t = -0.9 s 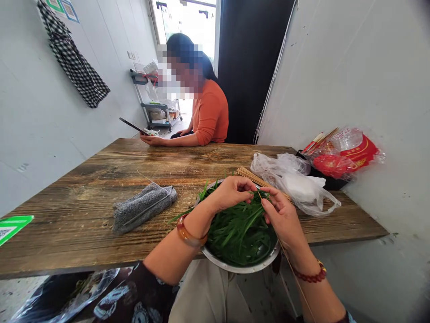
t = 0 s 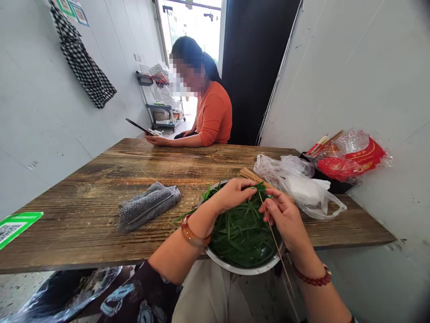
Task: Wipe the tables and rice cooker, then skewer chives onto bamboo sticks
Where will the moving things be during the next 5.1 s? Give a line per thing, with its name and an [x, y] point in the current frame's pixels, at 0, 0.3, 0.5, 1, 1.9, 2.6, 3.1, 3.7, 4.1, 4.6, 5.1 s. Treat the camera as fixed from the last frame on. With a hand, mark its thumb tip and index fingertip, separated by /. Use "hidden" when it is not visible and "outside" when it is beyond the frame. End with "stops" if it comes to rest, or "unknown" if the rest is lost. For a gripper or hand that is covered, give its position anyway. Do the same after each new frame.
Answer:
metal bowl of chives: [243, 230] [243, 230] [243, 230] [243, 230] [243, 230] [243, 230] [244, 224] [245, 222] [244, 222] [243, 220] [224, 198]
bamboo skewer threaded with chives: [275, 241] [276, 240] [282, 240] [280, 240] [288, 231] [294, 243] [297, 254] [290, 242] [289, 240] [288, 241] [256, 212]
left hand: [259, 192]/[257, 198] [259, 185]/[248, 198] [261, 187]/[247, 199] [263, 197]/[258, 204] [246, 170]/[270, 194] [247, 171]/[251, 179] [236, 243]/[245, 220] [236, 198]/[237, 201] [235, 205]/[242, 198] [234, 197]/[236, 189] [225, 195]/[224, 186]
right hand: [266, 199]/[264, 192] [261, 203]/[263, 190] [262, 203]/[264, 189] [262, 203]/[262, 187] [284, 191]/[278, 196] [283, 201]/[279, 205] [291, 206]/[287, 210] [283, 205]/[283, 209] [283, 206]/[282, 210] [284, 204]/[282, 208] [258, 178]/[255, 181]

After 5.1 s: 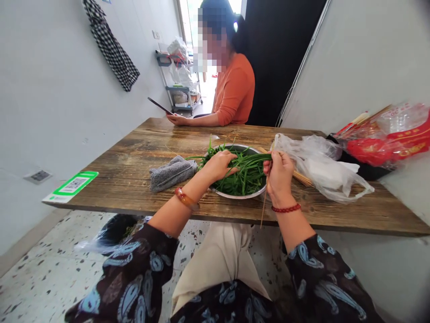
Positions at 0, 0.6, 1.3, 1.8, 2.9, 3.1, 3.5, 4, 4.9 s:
metal bowl of chives: [236, 170] [229, 158] [222, 162] [221, 163] [221, 162] [222, 163] [198, 150] [191, 146] [179, 140]
bamboo skewer threaded with chives: [267, 183] [253, 163] [269, 183] [271, 189] [269, 192] [269, 193] [269, 193] [267, 193] [271, 175]
left hand: [237, 169]/[237, 160] [218, 150]/[222, 145] [216, 173]/[221, 159] [224, 153]/[229, 144] [241, 180]/[244, 167] [244, 185]/[247, 167] [216, 160]/[217, 154] unknown
right hand: [272, 151]/[269, 155] [259, 139]/[257, 141] [273, 155]/[273, 158] [276, 160]/[276, 163] [273, 160]/[272, 163] [274, 160]/[271, 163] [271, 160]/[270, 163] [268, 158]/[266, 161] [262, 144]/[260, 148]

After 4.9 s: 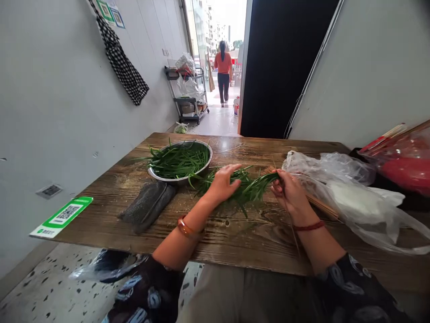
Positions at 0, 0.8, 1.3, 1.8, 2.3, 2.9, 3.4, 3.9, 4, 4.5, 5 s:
bamboo skewer threaded with chives: [289, 211] [268, 214] [269, 210] [271, 211] [269, 209] [269, 214] stops
left hand: [239, 182]/[242, 167] [231, 174]/[236, 173] [237, 181]/[237, 177] [236, 182]/[237, 182] [235, 179]/[237, 178] [243, 186]/[244, 183] [236, 179]/[240, 180] [242, 183]/[244, 184] stops
right hand: [276, 171]/[274, 174] [248, 190]/[249, 195] [252, 186]/[251, 192] [251, 187]/[248, 187] [251, 187]/[251, 189] [251, 187]/[247, 185] [252, 187]/[247, 185] [250, 191]/[245, 187] stops

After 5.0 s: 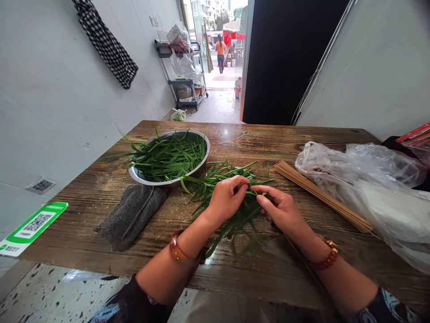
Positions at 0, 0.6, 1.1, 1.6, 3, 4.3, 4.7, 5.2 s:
left hand: [245, 186]/[250, 188] [246, 187]/[250, 190] [249, 190]/[253, 193] [239, 180]/[244, 180] [241, 184]/[244, 186] [244, 187]/[246, 189] stops
right hand: [257, 197]/[250, 190] [257, 197]/[250, 191] [258, 197]/[257, 176] [257, 194]/[257, 191] [257, 195]/[252, 188] stops

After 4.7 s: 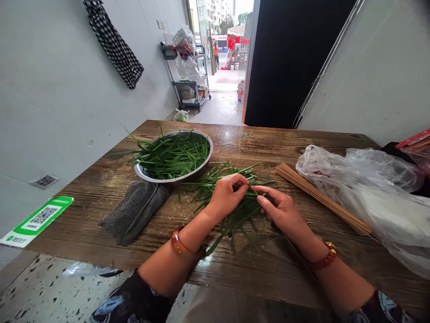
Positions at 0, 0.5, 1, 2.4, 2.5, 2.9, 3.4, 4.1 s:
left hand: [245, 186]/[248, 188] [247, 187]/[250, 190] [248, 189]/[255, 192] [239, 181]/[241, 184] [237, 181]/[239, 182] [245, 183]/[249, 183] [240, 181]/[249, 182] [247, 188]/[251, 190]
right hand: [257, 198]/[251, 190] [258, 197]/[252, 190] [259, 196]/[257, 179] [258, 197]/[259, 197] [258, 197]/[259, 196] [258, 197]/[259, 196] [258, 198]/[253, 190] [258, 198]/[252, 190]

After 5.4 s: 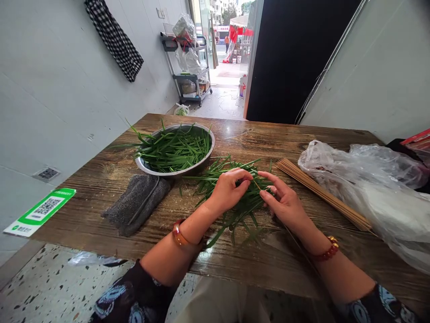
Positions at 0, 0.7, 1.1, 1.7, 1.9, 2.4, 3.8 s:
left hand: [248, 182]/[253, 183] [253, 188]/[259, 191] [241, 172]/[246, 174] [241, 179]/[243, 180] [240, 176]/[242, 180] [244, 177]/[249, 178] [248, 181]/[252, 184]
right hand: [261, 192]/[257, 175] [261, 191]/[259, 173] [260, 190]/[257, 184] [260, 190]/[256, 184] [260, 190]/[255, 184] [260, 191]/[255, 185] [260, 191]/[262, 170]

